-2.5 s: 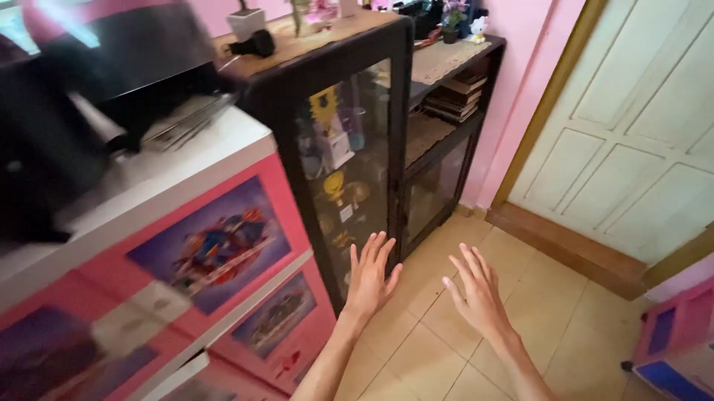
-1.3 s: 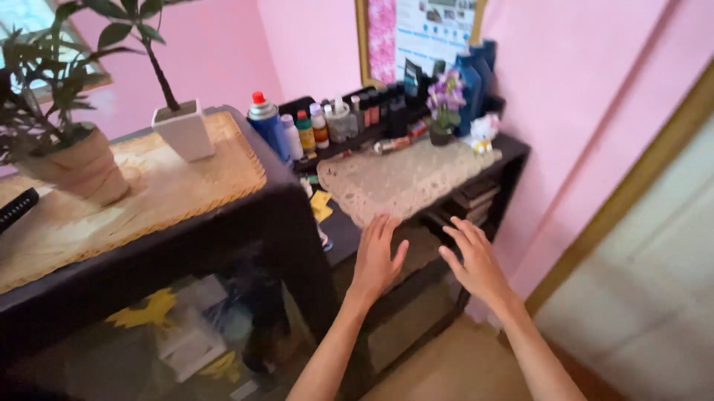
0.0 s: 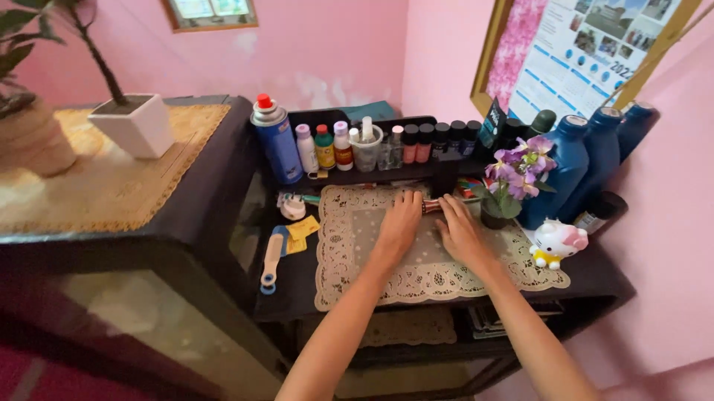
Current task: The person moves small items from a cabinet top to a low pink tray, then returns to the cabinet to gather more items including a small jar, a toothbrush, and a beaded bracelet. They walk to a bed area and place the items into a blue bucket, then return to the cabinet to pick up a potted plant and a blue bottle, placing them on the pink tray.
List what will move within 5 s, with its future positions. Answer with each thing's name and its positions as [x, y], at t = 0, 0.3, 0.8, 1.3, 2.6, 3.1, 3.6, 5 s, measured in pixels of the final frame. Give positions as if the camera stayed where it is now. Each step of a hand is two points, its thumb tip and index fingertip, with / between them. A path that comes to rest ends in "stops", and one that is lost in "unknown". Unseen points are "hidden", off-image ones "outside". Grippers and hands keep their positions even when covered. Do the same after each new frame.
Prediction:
American flag patterned lighter: [432, 205] [412, 230] [393, 313] [371, 385] hidden hidden hidden hidden
blue and white handled brush: [272, 258] [272, 258] [272, 258] [272, 258] [272, 258] [272, 258] [272, 258] [284, 245]
left hand: [411, 217]/[414, 203] [395, 250]/[393, 228] [371, 317]/[370, 298] [353, 383]/[352, 357] [380, 314]/[377, 299] [350, 373]/[347, 351] [307, 347]/[303, 324] [307, 274]/[291, 257]
right hand: [435, 223]/[439, 202] [425, 236]/[424, 215] [415, 300]/[416, 287] [395, 368]/[398, 355] [412, 319]/[412, 327] [368, 362]/[369, 346] [333, 348]/[338, 328] [323, 252]/[322, 245]

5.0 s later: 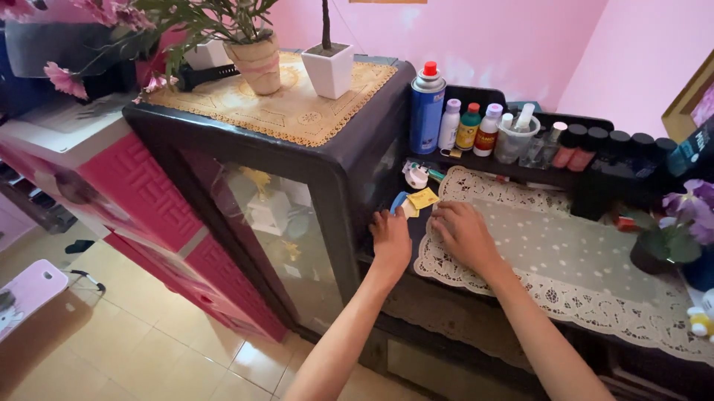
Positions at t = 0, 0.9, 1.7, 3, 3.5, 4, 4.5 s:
blue and white handled brush: [396, 206] [406, 215] [414, 204] [444, 217] [417, 236] [406, 254] [422, 231]
left hand: [407, 240]/[398, 219] [398, 217]/[399, 222] [396, 216]/[396, 217] [426, 238]/[424, 219] [404, 260]/[396, 241] [392, 270]/[390, 254] [405, 245]/[408, 229]
right hand: [432, 222]/[433, 217] [443, 218]/[439, 212] [441, 217]/[440, 207] [458, 213]/[470, 204] [434, 228]/[442, 215] [415, 249]/[428, 238] [439, 207]/[444, 202]

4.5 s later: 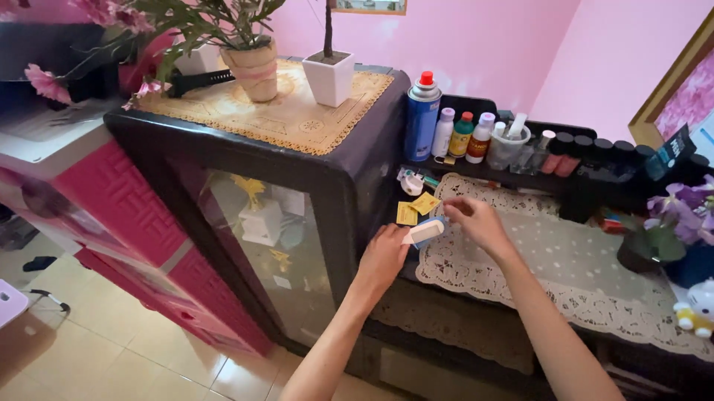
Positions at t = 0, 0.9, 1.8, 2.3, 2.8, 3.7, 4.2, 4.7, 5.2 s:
blue and white handled brush: [424, 233] [420, 217] [249, 321] outside outside outside outside outside outside
small round white plug adapter: [412, 184] [428, 175] [343, 276] [126, 345] outside outside outside outside outside
left hand: [406, 247]/[409, 232] [404, 238]/[401, 226] [293, 309]/[289, 290] [109, 389]/[98, 373] outside outside outside outside outside
right hand: [440, 208]/[443, 204] [432, 172]/[437, 169] [349, 278]/[350, 266] [136, 338]/[131, 331] outside outside outside outside outside

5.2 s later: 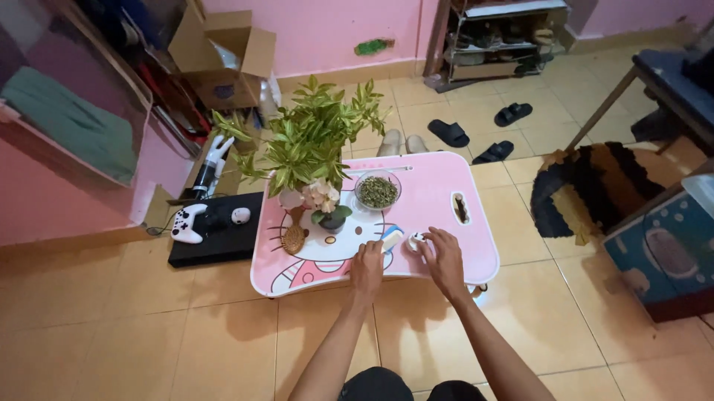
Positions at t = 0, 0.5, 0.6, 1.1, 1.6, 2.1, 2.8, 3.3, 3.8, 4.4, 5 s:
blue and white handled brush: [389, 238] [405, 234] [405, 234] [405, 234] [405, 234] hidden hidden hidden hidden hidden hidden
left hand: [381, 255]/[382, 243] [402, 257]/[393, 233] [416, 247]/[405, 217] unknown
right hand: [421, 242]/[421, 237] [423, 250]/[427, 218] [433, 244]/[438, 204] unknown

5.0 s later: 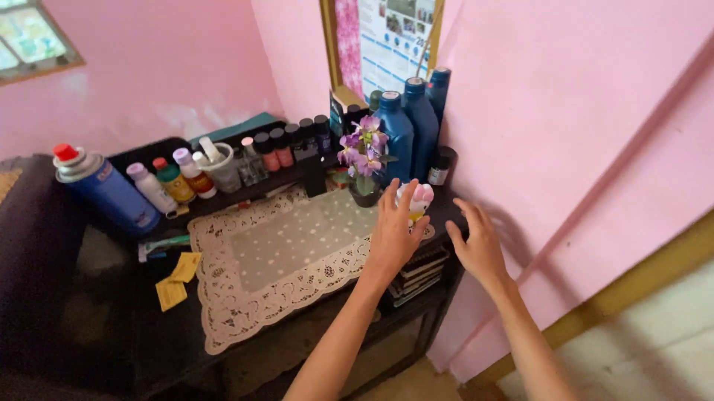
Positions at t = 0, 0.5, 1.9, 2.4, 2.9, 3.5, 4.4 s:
Hello Kitty figurine: [416, 203] [410, 199] [332, 217] stops
small dark jar with black lid: [441, 167] [445, 166] [374, 210] [322, 248] [206, 309] [180, 295] [186, 286]
beige dotted lace mat: [299, 247] [299, 247] [299, 247] [299, 247] [299, 247] [299, 247] [314, 241]
left hand: [428, 218]/[416, 181] [422, 210]/[407, 184] [347, 232]/[319, 198] [333, 273]/[301, 244] [232, 309]/[198, 298] [201, 297]/[166, 288] [207, 285]/[176, 275]
right hand: [448, 219]/[454, 198] [437, 184]/[454, 152] [373, 218]/[377, 189] [327, 257]/[322, 223] [230, 280]/[229, 267] [222, 258]/[221, 248] [236, 268]/[242, 256]

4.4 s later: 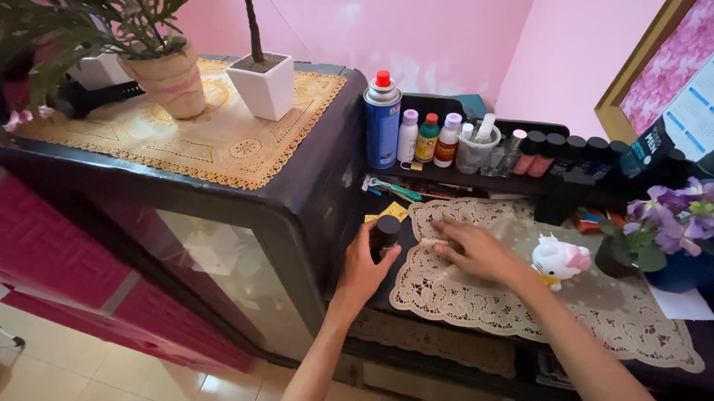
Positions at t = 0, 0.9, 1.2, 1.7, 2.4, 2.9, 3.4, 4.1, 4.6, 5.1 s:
small black clip-like gadget: hidden hidden hidden hidden [436, 226] [439, 255] stops
left hand: [403, 248]/[382, 223] [418, 259]/[421, 236] [420, 259]/[417, 246] [419, 257]/[413, 243] [414, 254]/[416, 229] [410, 254]/[414, 226] [405, 248]/[400, 217] stops
right hand: [430, 250]/[434, 239] [436, 207]/[428, 189] [430, 206]/[430, 187] [432, 208]/[432, 190] [446, 232]/[449, 230] [450, 254]/[451, 250] [468, 218]/[460, 201] [467, 212]/[465, 200] [465, 206]/[462, 199] [474, 201]/[471, 197]

